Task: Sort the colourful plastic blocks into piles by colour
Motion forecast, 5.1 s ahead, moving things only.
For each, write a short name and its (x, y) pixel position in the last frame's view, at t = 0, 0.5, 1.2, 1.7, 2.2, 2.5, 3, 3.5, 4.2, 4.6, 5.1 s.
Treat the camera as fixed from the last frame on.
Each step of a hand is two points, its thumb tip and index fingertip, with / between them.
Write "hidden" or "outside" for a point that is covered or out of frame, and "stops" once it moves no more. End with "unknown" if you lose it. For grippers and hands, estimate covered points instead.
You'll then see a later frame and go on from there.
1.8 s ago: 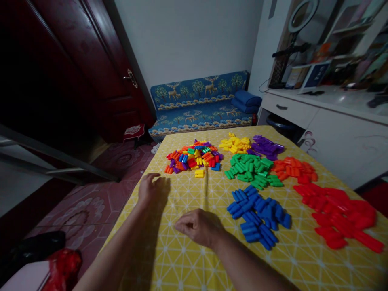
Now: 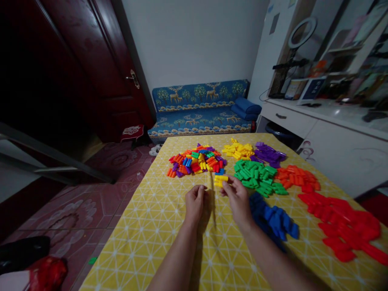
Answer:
purple plastic block: hidden hidden hidden hidden hidden hidden hidden hidden (207, 202) (206, 210) (219, 207)
green plastic block: hidden hidden (210, 157) (213, 164) (189, 213) stops
left hand: (204, 186)/(207, 189) (204, 186)/(209, 190) (188, 183)/(189, 179) (187, 186)/(184, 179) (185, 185)/(183, 179) (182, 185)/(182, 180) (180, 186)/(181, 181) (178, 186)/(179, 180) (184, 189)/(189, 185) (204, 217)/(210, 197) (204, 212)/(210, 206)
right hand: (223, 180)/(224, 176) (247, 143)/(247, 143) (194, 178)/(193, 171) (211, 171)/(208, 167) (211, 166)/(212, 159) (196, 177)/(197, 168) (219, 170)/(216, 167) (204, 177)/(201, 168) (209, 206)/(203, 196) (211, 211)/(200, 202) (222, 206)/(216, 199)

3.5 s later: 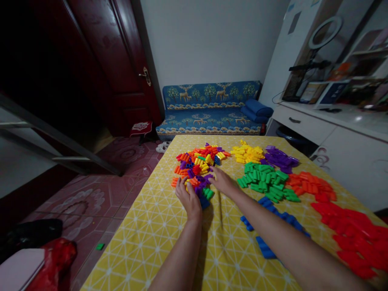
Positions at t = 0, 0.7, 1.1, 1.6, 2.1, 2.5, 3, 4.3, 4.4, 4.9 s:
purple plastic block: hidden (214, 202) (213, 209) (228, 208) hidden hidden hidden hidden hidden hidden
purple plastic block: hidden hidden (200, 196) (200, 196) (200, 196) (200, 196) hidden (223, 217) (220, 214) (212, 207)
left hand: (187, 184)/(187, 178) (193, 187)/(198, 183) (211, 217)/(218, 197) (211, 212)/(217, 206) (214, 211)/(219, 210) (204, 210)/(213, 204) (205, 190)/(208, 183) (228, 203)/(228, 203) (223, 199)/(226, 202) (198, 189)/(217, 186)
right hand: (212, 177)/(209, 168) (216, 206)/(211, 196) (218, 211)/(207, 201) (231, 207)/(225, 199) (285, 157)/(283, 154) (230, 195)/(226, 188) (220, 215)/(215, 207) unknown

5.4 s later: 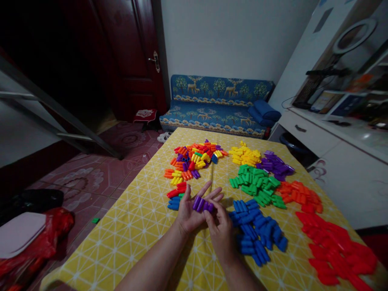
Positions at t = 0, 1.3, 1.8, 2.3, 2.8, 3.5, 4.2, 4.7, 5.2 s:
red plastic block: (173, 193) (173, 193) (173, 193) (173, 193) (180, 193) (190, 192) (200, 197) (203, 197) (209, 197)
red plastic block: (181, 188) (181, 188) (181, 188) (184, 188) (186, 189) (189, 183) (196, 188) (204, 189) (203, 189)
left hand: (189, 184)/(212, 183) (201, 184)/(209, 185) (205, 186)/(210, 186) (191, 193)/(196, 186) (190, 192)/(189, 184) (185, 180)/(193, 177) (193, 186)/(203, 180) (200, 191)/(210, 185) (203, 190)/(205, 189)
right hand: (207, 211)/(208, 201) (301, 158)/(291, 158) (284, 163)/(262, 158) (219, 197)/(209, 191) (216, 197)/(204, 194) (200, 198)/(202, 191) (199, 201)/(203, 191) (203, 200)/(206, 195) (208, 199)/(209, 195)

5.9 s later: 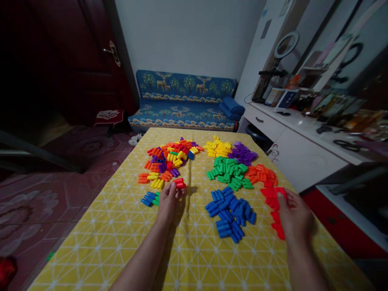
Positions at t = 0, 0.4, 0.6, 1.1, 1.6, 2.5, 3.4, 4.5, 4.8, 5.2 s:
red plastic block: (179, 184) (181, 187) (182, 188) (194, 201) (272, 192) (256, 200) stops
green plastic block: (156, 199) (156, 199) (156, 199) (156, 199) (156, 199) (157, 198) (182, 194) (229, 163) (212, 164) hidden
blue plastic block: (148, 199) (148, 199) (148, 199) (148, 199) (148, 199) hidden (172, 193) (174, 187) stops
left hand: (176, 183)/(180, 183) (177, 184)/(183, 188) (179, 184)/(184, 191) (192, 195)/(193, 197) (187, 188)/(192, 192) (160, 205)/(158, 190) (178, 193)/(178, 189) (175, 185)/(175, 183) stops
right hand: (279, 193)/(281, 189) (281, 200)/(280, 197) (272, 195)/(271, 188) (192, 202)/(185, 190) (269, 191)/(269, 184) (178, 202)/(175, 195) (187, 195)/(188, 194) (229, 161)/(231, 158) (214, 163)/(213, 161) (209, 167)/(205, 163)

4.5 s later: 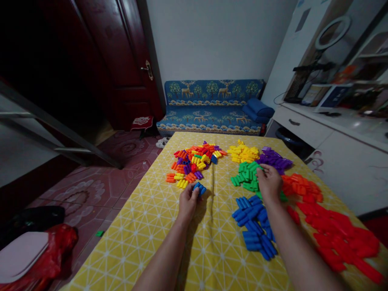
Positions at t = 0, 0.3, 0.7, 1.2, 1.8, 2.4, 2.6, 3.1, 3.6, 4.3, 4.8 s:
green plastic block: (258, 170) (237, 170) hidden hidden hidden hidden hidden hidden hidden hidden hidden
blue plastic block: (199, 188) (199, 189) (201, 189) (205, 191) (249, 198) hidden hidden hidden hidden hidden hidden
yellow plastic block: hidden hidden hidden hidden hidden hidden hidden hidden (191, 184) (186, 186) (211, 192)
yellow plastic block: (182, 184) (182, 184) (182, 184) (182, 184) (182, 184) (182, 184) (182, 184) (182, 184) (182, 184) (197, 204) (196, 203)
left hand: (200, 187)/(200, 185) (200, 187)/(200, 185) (200, 187)/(200, 184) (204, 190)/(204, 188) (204, 191)/(204, 192) (191, 190)/(188, 178) (192, 187)/(184, 172) (190, 186)/(190, 179) (195, 183)/(195, 183) (182, 183)/(185, 182) (197, 188)/(202, 195)
right hand: (258, 168)/(259, 165) (240, 168)/(239, 167) (234, 172)/(230, 168) (206, 195)/(203, 185) (248, 195)/(248, 190) (205, 205)/(199, 202) (205, 204)/(199, 203) (205, 203)/(199, 202) (204, 202)/(204, 191) (202, 207)/(197, 201) (216, 196)/(215, 194)

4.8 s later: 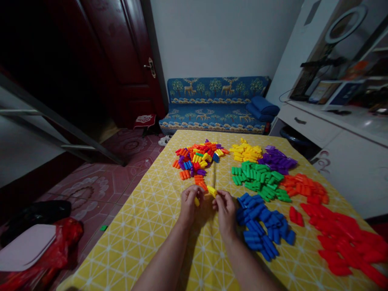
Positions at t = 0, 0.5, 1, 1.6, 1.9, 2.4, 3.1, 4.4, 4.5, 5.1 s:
yellow plastic block: (212, 191) (209, 195) (221, 192) (216, 191) (221, 190) hidden hidden hidden hidden hidden
yellow plastic block: (196, 201) (199, 199) (201, 197) (198, 190) (201, 187) (208, 183) (213, 177) hidden hidden hidden
orange plastic blocks: (201, 184) (201, 184) (201, 184) (201, 184) (201, 184) (201, 184) (201, 184) (194, 179) (196, 182) (201, 186)
left hand: (197, 187)/(203, 193) (211, 192)/(214, 189) (202, 183)/(206, 177) (194, 181)/(200, 179) (207, 187)/(205, 178) (208, 183)/(212, 188) (207, 183)/(211, 188) (198, 187)/(200, 186) (198, 187)/(199, 186) (202, 185)/(205, 183)
right hand: (217, 195)/(216, 193) (212, 198)/(209, 186) (220, 192)/(222, 191) (218, 193)/(219, 191) (223, 191)/(225, 188) unknown

